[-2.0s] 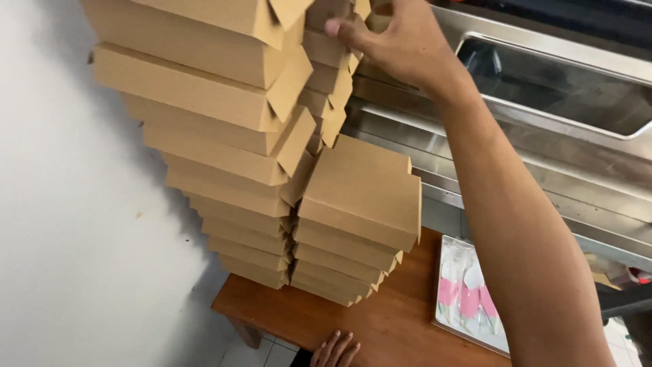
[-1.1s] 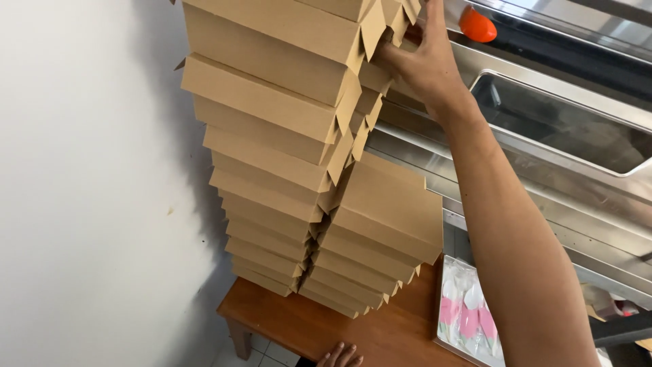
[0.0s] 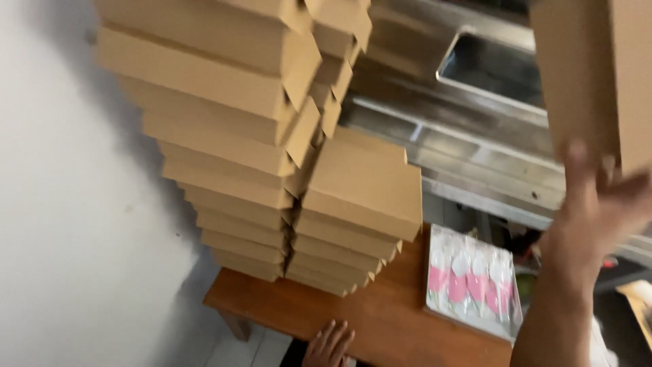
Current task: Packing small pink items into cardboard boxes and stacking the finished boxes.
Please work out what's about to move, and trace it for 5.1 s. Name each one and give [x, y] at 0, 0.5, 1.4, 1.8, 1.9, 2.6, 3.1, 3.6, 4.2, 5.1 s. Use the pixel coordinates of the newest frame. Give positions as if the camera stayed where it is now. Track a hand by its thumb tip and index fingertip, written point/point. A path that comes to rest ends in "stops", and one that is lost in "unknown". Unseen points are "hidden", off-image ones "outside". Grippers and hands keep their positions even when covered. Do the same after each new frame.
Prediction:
brown cardboard box with hinged lid: [596, 82] [410, 333] [409, 341] [404, 329] [403, 324] [401, 310] stops
wrapped white spoon with pink napkin: [458, 284] [458, 284] [458, 284] [458, 284] [458, 284] [458, 284] [458, 284] [458, 284] [457, 278] [484, 297]
left hand: [345, 354]/[352, 331] outside/[354, 327] [379, 359]/[370, 289] [380, 362]/[371, 288] [379, 362]/[370, 288] [376, 364]/[370, 291] [376, 360]/[377, 297] [375, 357]/[375, 296] stops
right hand: [570, 143]/[642, 122] outside/[447, 351] [432, 365]/[439, 343] [443, 317]/[446, 316] [441, 310]/[447, 311] [422, 300]/[425, 285] [413, 316]/[411, 296] [437, 300]/[434, 286] [437, 296]/[452, 282] [471, 308]/[479, 305]

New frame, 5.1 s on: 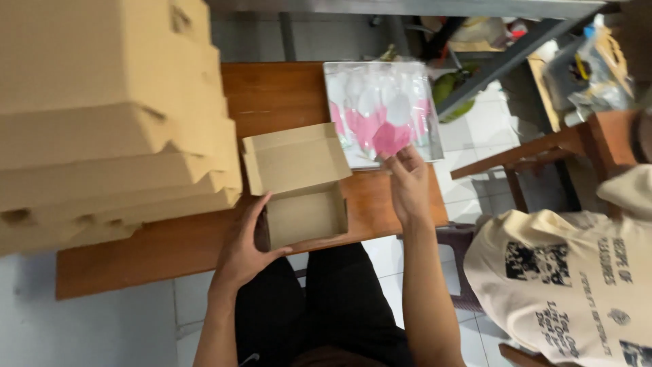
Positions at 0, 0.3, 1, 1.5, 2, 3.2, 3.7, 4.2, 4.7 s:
wrapped white spoon with pink napkin: [393, 133] [382, 163] [309, 216] [297, 213] [299, 208] [299, 209] [318, 209] [318, 209] [309, 211]
left hand: [295, 250]/[269, 188] [294, 249]/[271, 193] [299, 247]/[270, 191] [295, 248]/[264, 188] [296, 250]/[266, 186] [293, 245]/[266, 188] [295, 244]/[256, 181] [295, 246]/[256, 181] [294, 247]/[262, 183]
right hand: [380, 153]/[388, 146] [373, 178]/[379, 166] [321, 222]/[310, 210] [314, 224]/[305, 210] [315, 204]/[314, 207] [291, 208]/[289, 200] [379, 216]/[378, 206] [364, 216]/[371, 197] [342, 213]/[346, 204]

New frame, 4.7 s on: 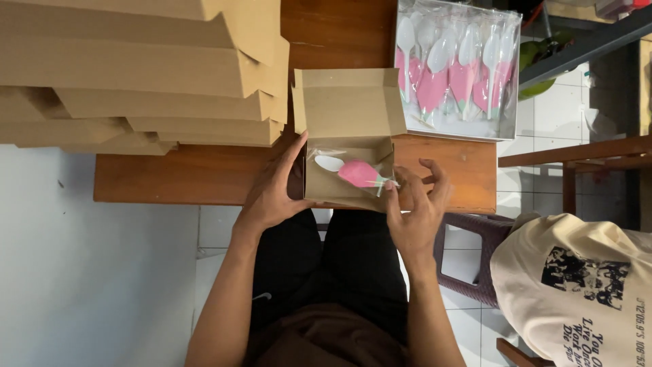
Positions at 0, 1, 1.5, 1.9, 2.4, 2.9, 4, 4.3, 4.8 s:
wrapped white spoon with pink napkin: [354, 171] [350, 165] [333, 169] [327, 165] [339, 168] [354, 171] [330, 164] [321, 169] [317, 171]
left hand: [328, 205]/[308, 129] [323, 205]/[297, 126] [325, 203]/[297, 125] [325, 205]/[312, 139] [326, 203]/[319, 171] [321, 204]/[322, 170] [322, 207]/[301, 134] [323, 206]/[305, 135] [326, 204]/[311, 149]
right hand: [388, 181]/[394, 172] [359, 173]/[355, 164] [342, 171]/[342, 172] [332, 168]/[334, 163] [345, 187]/[338, 176] [432, 174]/[422, 171] [341, 164]/[332, 156] [324, 163]/[318, 156] [324, 172]/[316, 153]

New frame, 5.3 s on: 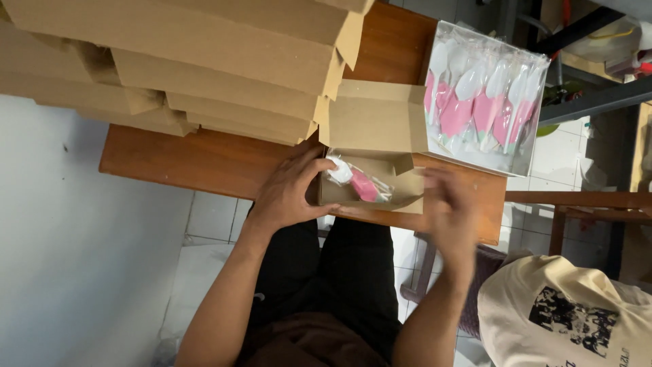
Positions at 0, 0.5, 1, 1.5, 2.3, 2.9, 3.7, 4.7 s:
wrapped white spoon with pink napkin: [359, 181] [377, 185] [378, 185] [362, 180] [347, 168] [352, 170] [347, 195] [372, 195]
left hand: [338, 212]/[336, 170] [335, 213]/[338, 170] [340, 213]/[343, 167] [338, 216]/[347, 158] [343, 219]/[340, 147] [339, 218]/[327, 145] [341, 223]/[342, 181] [341, 218]/[343, 184]
right hand: [432, 183]/[423, 173] [445, 199]/[434, 195] [385, 197]/[377, 182] [367, 183]/[371, 181] [346, 174]/[347, 165] [347, 176]/[351, 168] [348, 191]/[355, 180] [430, 210]/[439, 203]

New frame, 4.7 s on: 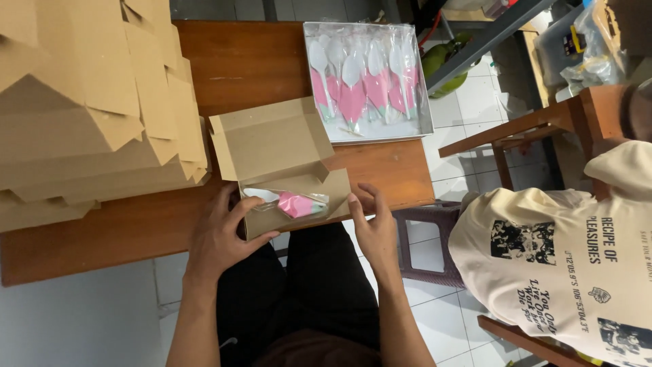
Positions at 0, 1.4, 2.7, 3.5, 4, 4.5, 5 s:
brown cardboard box with hinged lid: [282, 171] [275, 170] [276, 168] [279, 170] [279, 157] [285, 166] [284, 161]
left hand: [274, 235]/[260, 203] [276, 242]/[257, 190] [268, 236]/[229, 174] [269, 234]/[235, 172] [271, 219]/[224, 163] [259, 194]/[243, 170] [261, 199]/[240, 165]
right hand: [350, 195]/[362, 185] [335, 208]/[334, 175] [339, 225]/[357, 209] [338, 210]/[340, 194] [328, 192]/[322, 179] [330, 189]/[336, 172] [325, 180]/[326, 153]

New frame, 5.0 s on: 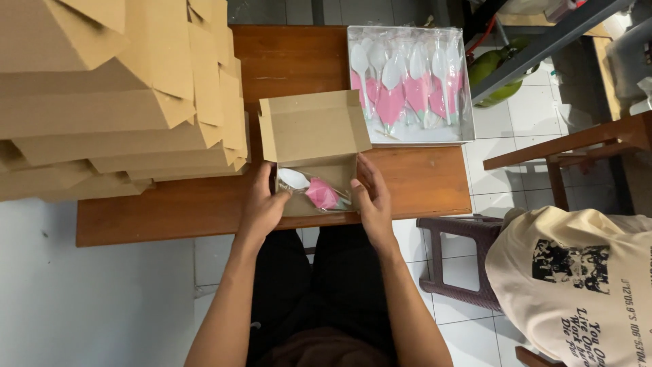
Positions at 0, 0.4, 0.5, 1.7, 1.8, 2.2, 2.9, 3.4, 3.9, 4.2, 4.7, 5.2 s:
brown cardboard box with hinged lid: [316, 158] [316, 159] [315, 159] [326, 183] [322, 182] [316, 178] [324, 167] [326, 173] [323, 172] [324, 175] [319, 177] [323, 188]
left hand: [292, 192]/[276, 159] [283, 187]/[272, 157] [284, 187]/[272, 157] [287, 170]/[292, 152] [275, 167]/[282, 146] [284, 191]/[277, 146] [293, 186]/[272, 151] [289, 184]/[292, 161] [336, 216]/[297, 163] [335, 218]/[296, 163] [324, 219]/[291, 172] [322, 229]/[293, 187]
right hand: [354, 179]/[357, 153] [358, 181]/[359, 160] [358, 182]/[358, 161] [374, 181]/[372, 145] [369, 181]/[358, 152] [375, 173]/[360, 148] [362, 177]/[371, 153] [352, 203]/[368, 177] [344, 207]/[365, 173] [345, 212]/[364, 175] [346, 208]/[347, 180] [338, 226]/[345, 187]

